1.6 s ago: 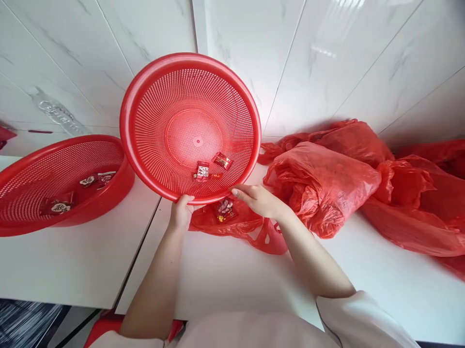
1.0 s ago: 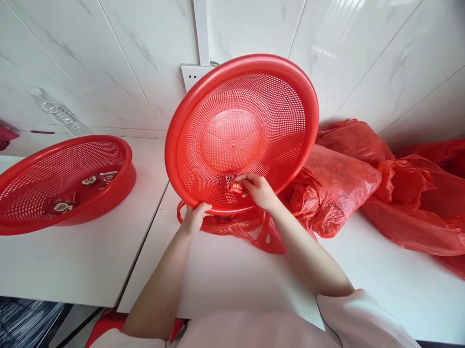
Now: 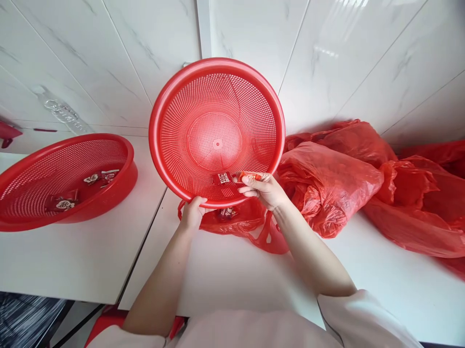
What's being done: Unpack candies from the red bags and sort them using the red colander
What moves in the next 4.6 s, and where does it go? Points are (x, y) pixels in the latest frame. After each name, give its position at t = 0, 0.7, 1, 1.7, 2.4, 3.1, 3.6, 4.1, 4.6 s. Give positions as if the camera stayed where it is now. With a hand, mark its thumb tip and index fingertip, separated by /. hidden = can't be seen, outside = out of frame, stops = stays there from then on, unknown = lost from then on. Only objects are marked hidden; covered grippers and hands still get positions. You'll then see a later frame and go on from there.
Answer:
red plastic colander: (217, 133) (207, 130) (248, 141) (229, 136) (228, 138) (192, 127) (236, 134) (208, 127) (243, 140)
small red-orange candy: (251, 177) (238, 215) (238, 215) (238, 215) (238, 215) (238, 215) hidden hidden hidden
dark red candy packet: (225, 159) (225, 159) (247, 183) (284, 212) hidden (230, 207) hidden hidden hidden
red and white candy packet: (223, 178) (223, 178) (223, 178) (223, 178) (223, 178) (223, 178) (232, 182) (238, 196) (232, 222)
left hand: (207, 198)/(208, 193) (204, 196)/(205, 185) (218, 205)/(215, 207) (211, 200)/(214, 193) (211, 199)/(213, 196) (198, 194)/(199, 184) (216, 203)/(218, 195) (206, 198)/(205, 189) (217, 203)/(216, 204)
right hand: (245, 180)/(239, 175) (245, 186)/(242, 184) (246, 188)/(246, 181) (260, 237)/(267, 212) (407, 223)/(366, 216) (244, 207)/(239, 201) (235, 192)/(229, 178) (242, 193)/(236, 197) (234, 193)/(228, 187)

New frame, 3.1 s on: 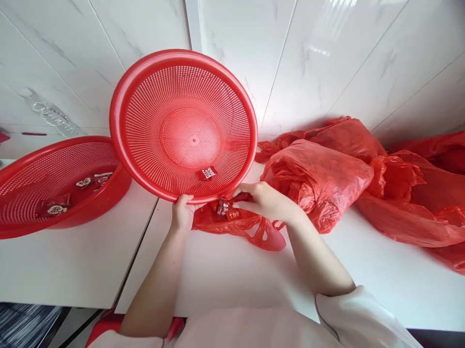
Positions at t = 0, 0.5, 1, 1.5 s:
red plastic colander: (185, 128) (229, 134) (201, 127) (236, 140)
red and white candy packet: (208, 173) (227, 182) (233, 195) (227, 221)
left hand: (193, 194)/(194, 184) (212, 203)/(213, 195) (201, 198)/(200, 189) (212, 204)/(211, 204)
right hand: (238, 207)/(233, 201) (230, 191)/(224, 178) (236, 192)/(231, 196) (229, 192)/(223, 187)

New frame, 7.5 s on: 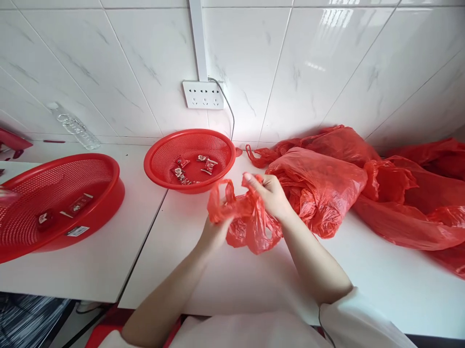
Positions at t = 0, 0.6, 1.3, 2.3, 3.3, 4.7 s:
small red plastic bag: (246, 218) (240, 208) (240, 227) (237, 232) (238, 220) (232, 234)
right hand: (249, 176)/(254, 193) (260, 169)/(266, 176) (274, 210)/(270, 202) (251, 223)/(244, 211) (245, 195)/(244, 196) (247, 202)/(245, 200)

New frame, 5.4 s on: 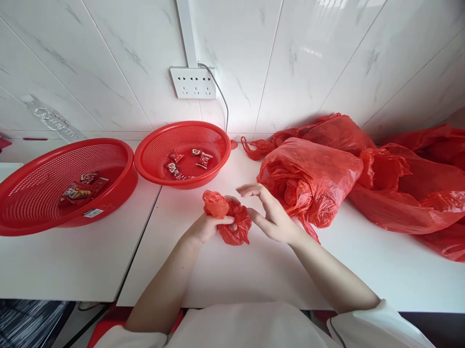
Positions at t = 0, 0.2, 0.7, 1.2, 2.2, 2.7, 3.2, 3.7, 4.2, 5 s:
small red plastic bag: (232, 221) (232, 227) (225, 218) (225, 214) (229, 213) (239, 216) (242, 201) (231, 226) (377, 185) hidden
left hand: (236, 218)/(239, 205) (234, 208)/(241, 206) (223, 203)/(224, 200) (212, 193)/(209, 187) (212, 193)/(214, 203) (211, 191)/(203, 206) (209, 191)/(205, 199) (213, 189)/(218, 205) (227, 196)/(227, 209) (231, 204)/(229, 213)
right hand: (250, 212)/(241, 200) (244, 219)/(229, 195) (237, 219)/(223, 198) (233, 209)/(236, 215) (247, 190)/(245, 191) (253, 204)/(245, 203) (271, 196)/(282, 207) (236, 235)/(238, 220) (402, 206)/(386, 195) (262, 153)/(259, 149)

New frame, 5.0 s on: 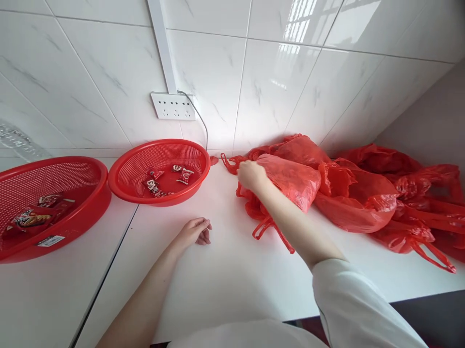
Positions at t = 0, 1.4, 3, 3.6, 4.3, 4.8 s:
red plastic colander: (160, 172) (160, 172) (160, 172) (160, 172) (176, 158) (189, 159)
small red plastic bag: (237, 164) (210, 217) (202, 229) (202, 236) (194, 234) (194, 234)
dark red candy packet: (185, 176) (185, 176) (185, 176) (185, 176) (185, 176) (204, 199)
left hand: (211, 220)/(210, 229) (170, 214)/(181, 212) (201, 246)/(202, 241) (165, 212)/(167, 219) (168, 206)/(172, 201) (175, 211)/(182, 209)
right hand: (238, 170)/(237, 166) (258, 160)/(238, 178) unknown

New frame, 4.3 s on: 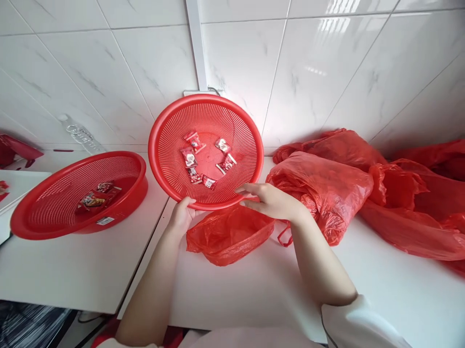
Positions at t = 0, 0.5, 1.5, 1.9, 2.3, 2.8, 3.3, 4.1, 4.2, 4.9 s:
red plastic colander: (206, 152) (218, 154) (213, 154) (240, 157) (236, 157) (222, 153) (215, 152) (219, 152) (217, 150) (221, 154)
dark red candy packet: (227, 163) (228, 193) (240, 214) (248, 233) stops
red and white candy packet: (190, 158) (190, 158) (190, 158) (190, 158) (226, 203) (236, 199) (250, 221) (243, 218) stops
red and white candy packet: hidden hidden hidden hidden hidden (218, 188) (218, 188) (234, 192) (234, 192) (247, 231)
left hand: (196, 199)/(200, 194) (202, 204)/(208, 202) (201, 203)/(208, 200) (217, 212)/(224, 202) (216, 211)/(223, 205) (209, 206)/(213, 201) (206, 203)/(212, 202) (208, 205)/(214, 198) (207, 204)/(212, 197) (208, 206)/(212, 205)
right hand: (244, 202)/(233, 193) (231, 208)/(230, 190) (245, 219)/(237, 213) (222, 204)/(219, 189) (226, 212)/(222, 193) (231, 195)/(227, 195) (242, 208)/(238, 206) (237, 188)/(229, 190) (237, 192)/(230, 190) (247, 192)/(243, 193)

